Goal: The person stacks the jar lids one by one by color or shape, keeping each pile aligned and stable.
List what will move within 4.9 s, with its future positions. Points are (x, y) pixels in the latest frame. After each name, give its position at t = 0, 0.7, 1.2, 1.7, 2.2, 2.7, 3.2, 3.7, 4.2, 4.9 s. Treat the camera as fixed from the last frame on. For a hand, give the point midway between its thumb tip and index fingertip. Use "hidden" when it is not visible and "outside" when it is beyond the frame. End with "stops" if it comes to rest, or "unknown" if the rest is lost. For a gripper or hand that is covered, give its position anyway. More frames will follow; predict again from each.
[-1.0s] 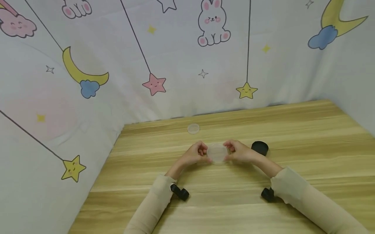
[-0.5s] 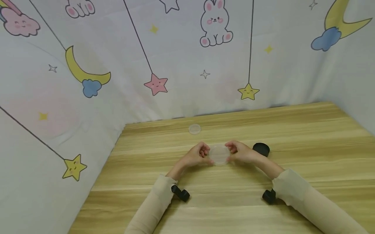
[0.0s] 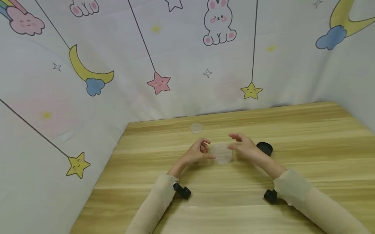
small clear jar lid: (196, 128) (196, 128) (197, 127) (197, 128) (198, 128) (197, 126) (197, 121) (198, 117) (210, 120) (219, 136)
left hand: (208, 148) (185, 122) (190, 126) (190, 129) (191, 129) (191, 127) (190, 121) (192, 118) (202, 122) (211, 138)
right hand: (223, 139) (201, 117) (199, 122) (198, 126) (197, 127) (198, 125) (197, 120) (200, 116) (211, 120) (219, 134)

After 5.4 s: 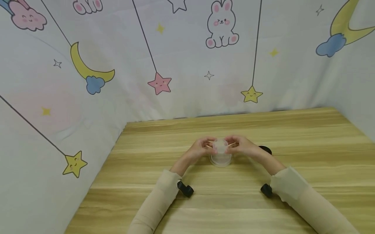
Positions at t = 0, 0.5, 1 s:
small clear jar lid: (220, 146) (220, 152) (220, 154)
left hand: (214, 145) (213, 151) (215, 154)
right hand: (220, 145) (219, 150) (219, 153)

